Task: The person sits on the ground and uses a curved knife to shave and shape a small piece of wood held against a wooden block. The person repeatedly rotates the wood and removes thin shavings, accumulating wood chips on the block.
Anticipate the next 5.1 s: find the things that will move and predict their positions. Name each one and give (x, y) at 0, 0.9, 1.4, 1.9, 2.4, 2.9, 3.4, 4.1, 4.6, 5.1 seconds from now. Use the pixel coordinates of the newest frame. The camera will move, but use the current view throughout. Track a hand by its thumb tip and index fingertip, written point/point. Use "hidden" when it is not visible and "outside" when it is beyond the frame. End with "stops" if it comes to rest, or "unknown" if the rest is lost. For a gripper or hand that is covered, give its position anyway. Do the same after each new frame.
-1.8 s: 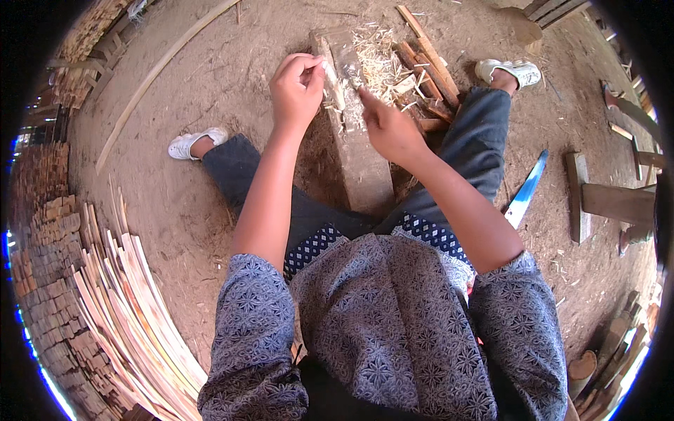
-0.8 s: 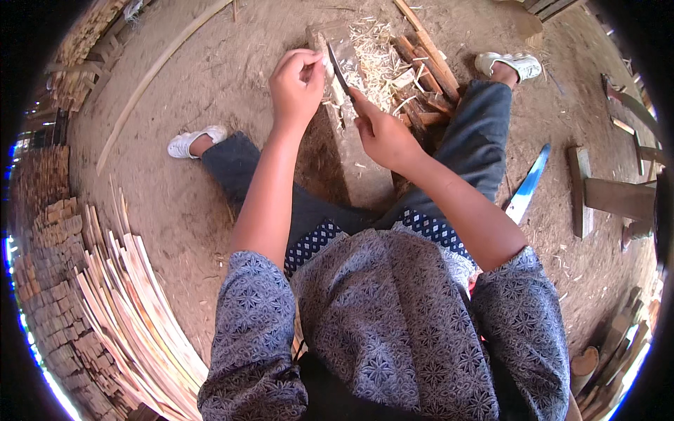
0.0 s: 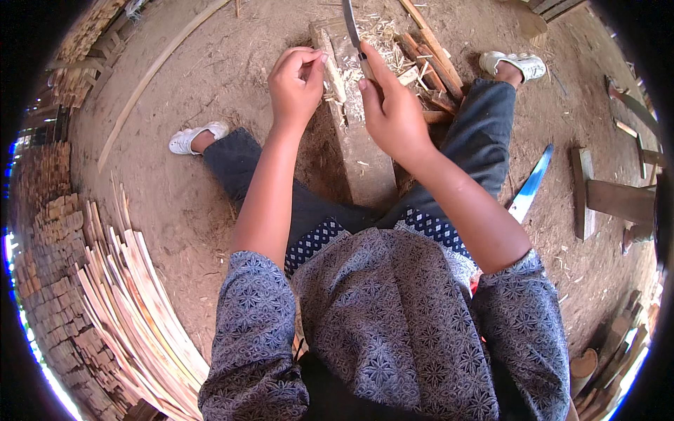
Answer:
small pale wooden stick: (334, 78) (332, 77) (331, 79) (333, 77) (331, 81) (328, 79) (329, 80) (332, 80) (319, 89) (321, 84)
curved carving knife: (356, 42) (341, 78) (359, 43) (348, 55) (354, 69) (375, 33) (339, 80) (348, 49) (360, 94) (336, 70)
left hand: (322, 57)/(319, 56) (317, 57)/(313, 54) (315, 60)/(311, 56) (317, 57)/(315, 54) (310, 63)/(309, 60) (311, 64)/(309, 60) (308, 64)/(307, 60) (316, 59)/(314, 57) (291, 86)/(286, 82) (293, 77)/(288, 75)
right hand: (361, 96)/(357, 60) (357, 109)/(353, 83) (360, 97)/(363, 67) (360, 96)/(354, 68) (366, 101)/(367, 76) (368, 83)/(370, 51) (357, 105)/(350, 76) (362, 108)/(355, 87) (371, 121)/(367, 98) (355, 102)/(348, 87)

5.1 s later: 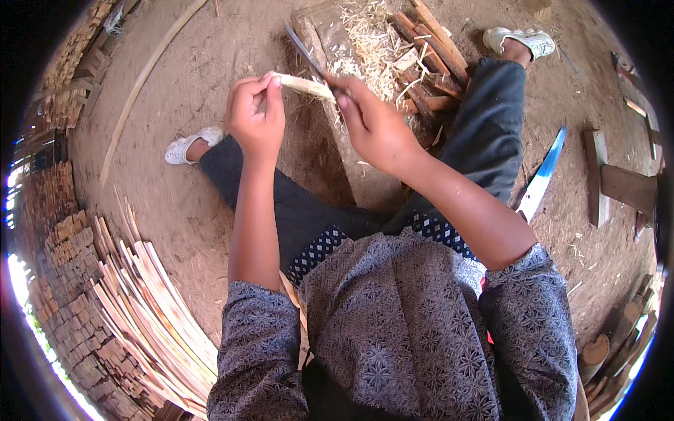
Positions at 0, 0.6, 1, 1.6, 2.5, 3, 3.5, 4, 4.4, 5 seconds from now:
small pale wooden stick: (305, 86) (312, 84) (317, 85) (312, 84) (312, 79) (311, 78) (309, 72) (310, 73) stops
curved carving knife: (319, 69) (332, 91) (335, 78) (354, 51) (326, 67) (364, 81) (334, 78) (327, 21) (331, 19) (323, 39)
left hand: (273, 83)/(267, 81) (289, 69)/(283, 70) (293, 71)/(289, 70) (283, 75)/(280, 71) (286, 70)/(281, 69) (289, 60)/(284, 59) (282, 48)/(280, 45) (285, 46)/(281, 45) (291, 46)/(288, 44) (288, 54)/(288, 51)
right hand: (345, 105)/(336, 87) (351, 108)/(346, 97) (354, 101)/(346, 85) (369, 86)/(362, 60) (343, 101)/(338, 78) (371, 108)/(369, 97) (357, 97)/(350, 79) (337, 59)/(331, 32) (346, 57)/(333, 32) (349, 78)/(337, 48)

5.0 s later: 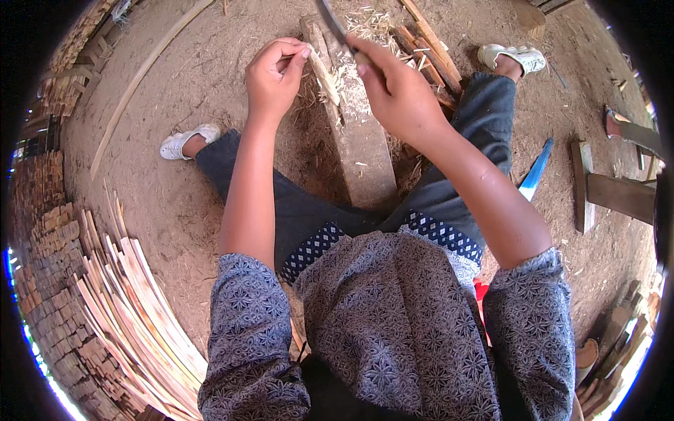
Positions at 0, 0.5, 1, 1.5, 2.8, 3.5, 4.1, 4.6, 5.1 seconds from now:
curved carving knife: (343, 40) (336, 67) (349, 43) (357, 56) (357, 105) (354, 56) (356, 38) (347, 82) (350, 74)
left hand: (305, 52)/(304, 49) (313, 51)/(310, 50) (309, 52)/(307, 51) (312, 50)/(309, 49) (305, 57)/(302, 53) (303, 56)/(297, 53) (310, 62)/(304, 57) (300, 63)/(300, 51) (319, 56)/(320, 44)
right hand: (363, 77)/(354, 50) (363, 93)/(356, 69) (362, 84)/(355, 60) (362, 88)/(360, 67) (373, 124)/(368, 106) (371, 86)/(366, 66) (362, 87)/(358, 66) (363, 107)/(358, 90) (365, 96)/(361, 76)

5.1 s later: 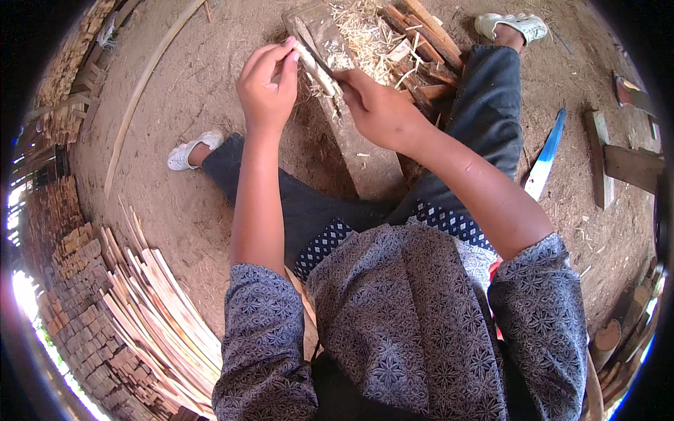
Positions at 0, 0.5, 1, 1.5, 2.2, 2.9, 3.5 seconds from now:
small pale wooden stick: (314, 68) (311, 71) (305, 73) (312, 69) (307, 73) (305, 95) (309, 123)
curved carving knife: (326, 67) (340, 30) (316, 70) (316, 64) (323, 69) (369, 107) (340, 143)
left hand: (293, 54)/(291, 41) (291, 58)/(288, 46) (282, 58)/(280, 46) (282, 61)/(281, 49) (281, 64)/(279, 52) (279, 101)/(268, 96) (309, 152)/(297, 155)
right hand: (346, 88)/(339, 67) (343, 77)/(339, 53) (341, 90)/(336, 69) (333, 86)/(328, 64) (346, 96)/(340, 78) (375, 127)/(368, 108) (364, 156)/(350, 142)

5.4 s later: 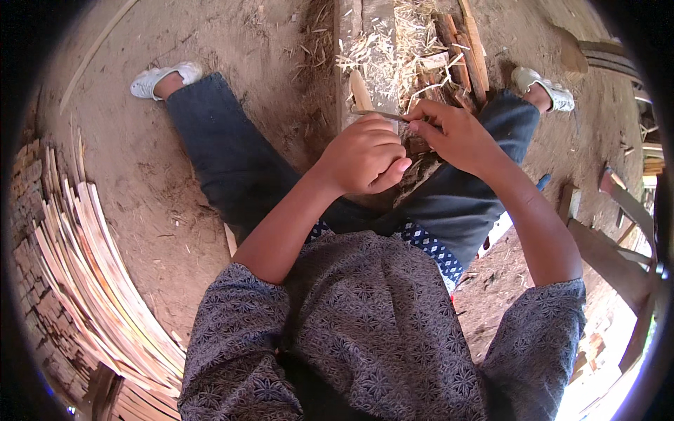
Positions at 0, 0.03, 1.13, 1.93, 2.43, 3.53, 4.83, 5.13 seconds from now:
curved carving knife: (392, 117) (392, 116) (383, 114) (380, 106) (380, 92) (381, 113) (386, 117) (371, 106)
left hand: (405, 164)/(387, 162) (405, 163)/(388, 162) (406, 168)/(383, 169) (401, 154)/(380, 158) (400, 162)/(380, 164) (394, 179)/(372, 179) (395, 163)/(373, 166) (393, 165)/(371, 167)
right hand: (413, 125)/(414, 119) (413, 125)/(414, 119) (395, 118)/(406, 115) (392, 114)/(403, 112) (388, 98)/(399, 103) (392, 119)/(404, 116) (409, 137)/(408, 125) (393, 122)/(394, 113)

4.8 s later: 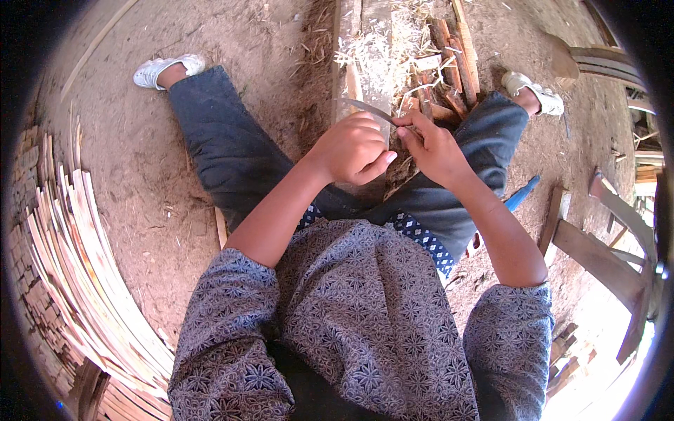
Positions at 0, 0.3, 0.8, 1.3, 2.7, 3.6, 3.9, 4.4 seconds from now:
curved carving knife: (381, 114) (367, 104) (385, 74) (362, 99) (366, 104) (386, 87) (379, 100) (378, 84)
left hand: (389, 155)/(367, 157) (387, 157)/(366, 159) (391, 149)/(366, 154) (388, 152)/(364, 154) (388, 143)/(363, 147) (392, 147)/(367, 148) (396, 149)/(375, 149) (395, 139)/(370, 138)
right hand: (402, 132)/(402, 122) (387, 118)/(388, 111) (389, 84)/(396, 85) (374, 110)/(386, 115) (382, 109)/(394, 122) (396, 92)/(417, 109) (389, 103)/(405, 120) (387, 88)/(406, 108)

